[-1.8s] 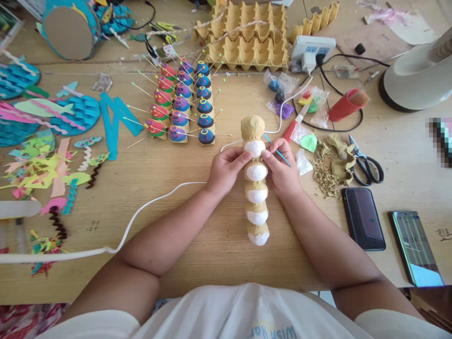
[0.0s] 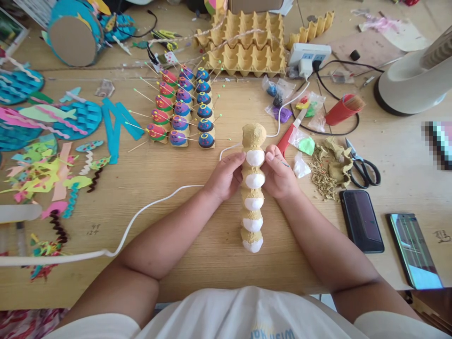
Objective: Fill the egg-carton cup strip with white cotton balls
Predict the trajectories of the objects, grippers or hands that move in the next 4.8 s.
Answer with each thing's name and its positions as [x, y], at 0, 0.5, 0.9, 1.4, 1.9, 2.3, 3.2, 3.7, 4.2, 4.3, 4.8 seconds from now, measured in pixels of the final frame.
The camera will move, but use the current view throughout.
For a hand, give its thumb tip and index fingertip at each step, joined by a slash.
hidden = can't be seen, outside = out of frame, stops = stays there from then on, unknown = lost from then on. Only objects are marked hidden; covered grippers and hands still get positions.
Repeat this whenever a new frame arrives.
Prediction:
egg-carton strip with white tops: [254, 189] [254, 192] [251, 196] [250, 197] [249, 197] [249, 196] [247, 199] stops
thin blue sculpting tool: [282, 162] [281, 162] [278, 162] [277, 163] [276, 163] [276, 163] [268, 158] [265, 158] [267, 157] stops
left hand: [246, 149]/[251, 160] [251, 153]/[250, 164] [251, 154]/[248, 165] [249, 153]/[251, 162] [251, 153]/[250, 162] [251, 153]/[249, 163] [260, 159]/[245, 176] [261, 159]/[246, 176] [257, 155]/[245, 173] stops
right hand: [266, 152]/[271, 159] [266, 155]/[274, 160] [262, 158]/[270, 162] [258, 160]/[269, 162] [258, 159]/[268, 162] [259, 158]/[268, 161] [255, 162]/[266, 155] [258, 162]/[266, 155] [262, 154]/[265, 155] [260, 156]/[264, 154] [262, 155]/[262, 151]

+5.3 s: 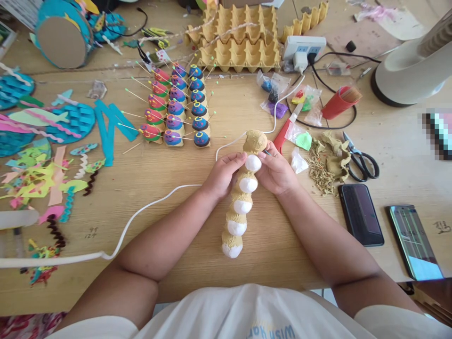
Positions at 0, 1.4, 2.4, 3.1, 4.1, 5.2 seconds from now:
egg-carton strip with white tops: [244, 193] [252, 187] [253, 191] [254, 193] [255, 182] [257, 186]
left hand: [252, 149]/[246, 165] [241, 143]/[246, 156] [247, 149]/[246, 161] [240, 147]/[245, 159] [245, 145]/[245, 153] [244, 150]/[247, 155]
right hand: [258, 151]/[263, 148] [258, 149]/[255, 157] [254, 148]/[256, 161] [262, 156]/[263, 164] [255, 146]/[253, 151] [255, 150]/[255, 156]

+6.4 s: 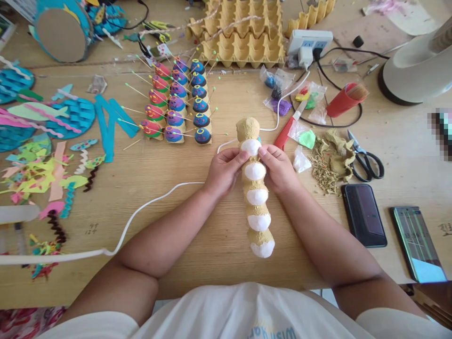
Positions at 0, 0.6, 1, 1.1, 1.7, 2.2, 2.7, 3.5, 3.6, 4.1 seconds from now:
thin blue sculpting tool: [259, 140] [260, 141] [260, 141] [260, 141] [260, 141] hidden hidden hidden hidden [262, 163]
left hand: [251, 149]/[249, 154] [250, 149]/[248, 155] [249, 151]/[247, 157] [250, 151]/[248, 156] [253, 151]/[248, 156] [251, 151]/[243, 165] [252, 150]/[244, 165] [251, 148]/[244, 163] [250, 148]/[244, 163] [241, 141]/[244, 152]

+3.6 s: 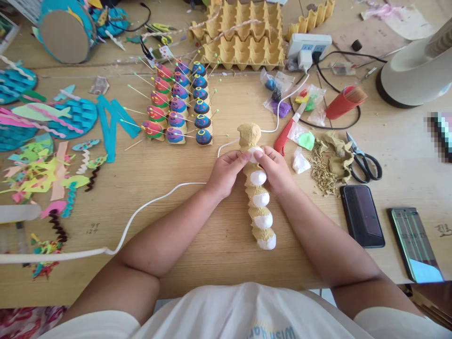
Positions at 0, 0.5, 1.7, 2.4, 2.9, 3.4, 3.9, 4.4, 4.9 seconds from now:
egg-carton strip with white tops: [258, 188] [249, 182] [252, 187] [248, 182] [248, 183] [249, 183] [249, 190] [247, 198] [247, 198]
thin blue sculpting tool: hidden [262, 164] hidden [264, 139] [262, 140] [263, 142] [271, 139] hidden hidden
left hand: [251, 149]/[244, 163] [242, 142]/[245, 153] [241, 140]/[245, 153] [236, 142]/[233, 142] [237, 145]/[239, 142] [233, 144]/[241, 142] [233, 146]/[239, 140] stops
right hand: [255, 146]/[259, 160] [261, 142]/[256, 154] [259, 147]/[256, 157] [258, 143]/[255, 157] [254, 148]/[255, 157] [261, 143]/[260, 161] [263, 147]/[257, 154] [259, 147]/[256, 159] [264, 144]/[261, 141]

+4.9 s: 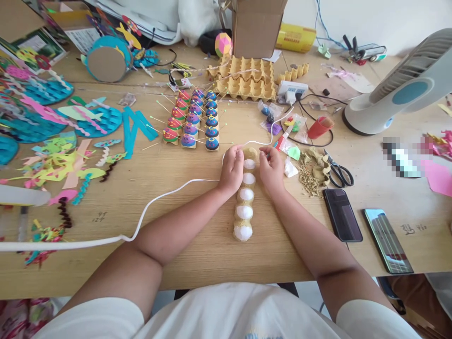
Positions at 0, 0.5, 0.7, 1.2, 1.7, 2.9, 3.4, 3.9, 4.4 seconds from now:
small plastic bag of white clay: [290, 169] [290, 169] [289, 164] [266, 160] [265, 158] [253, 158] [250, 156] [255, 161] [259, 157]
left hand: [240, 151]/[242, 147] [242, 148]/[243, 147] [238, 145]/[243, 147] [225, 146]/[236, 149] [243, 153]/[246, 149] [249, 154]/[250, 161] [245, 154]/[249, 161] [243, 156]/[247, 160] [253, 159]/[253, 160]
right hand: [262, 151]/[259, 150] [285, 163]/[294, 163] [287, 165]/[290, 163] [270, 151]/[269, 151] [263, 154]/[262, 149] [258, 160]/[249, 154] [257, 162]/[246, 157] [254, 167]/[249, 156] [251, 163]/[259, 165]

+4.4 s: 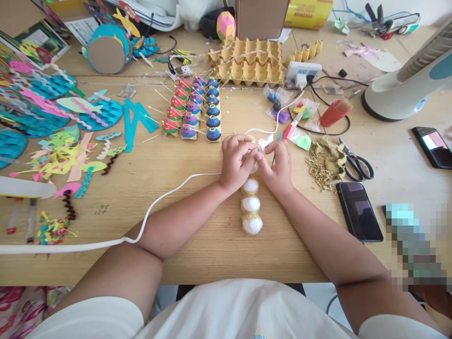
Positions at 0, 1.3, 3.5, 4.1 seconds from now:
thin blue sculpting tool: [277, 148] [274, 148] [273, 162] [274, 160]
left hand: [257, 149]/[257, 151] [257, 149]/[256, 153] [250, 142]/[250, 146] [257, 148]/[256, 150]
right hand: [255, 154]/[263, 156] [259, 152]/[261, 157] [276, 139]/[265, 147] [282, 137]/[268, 144]

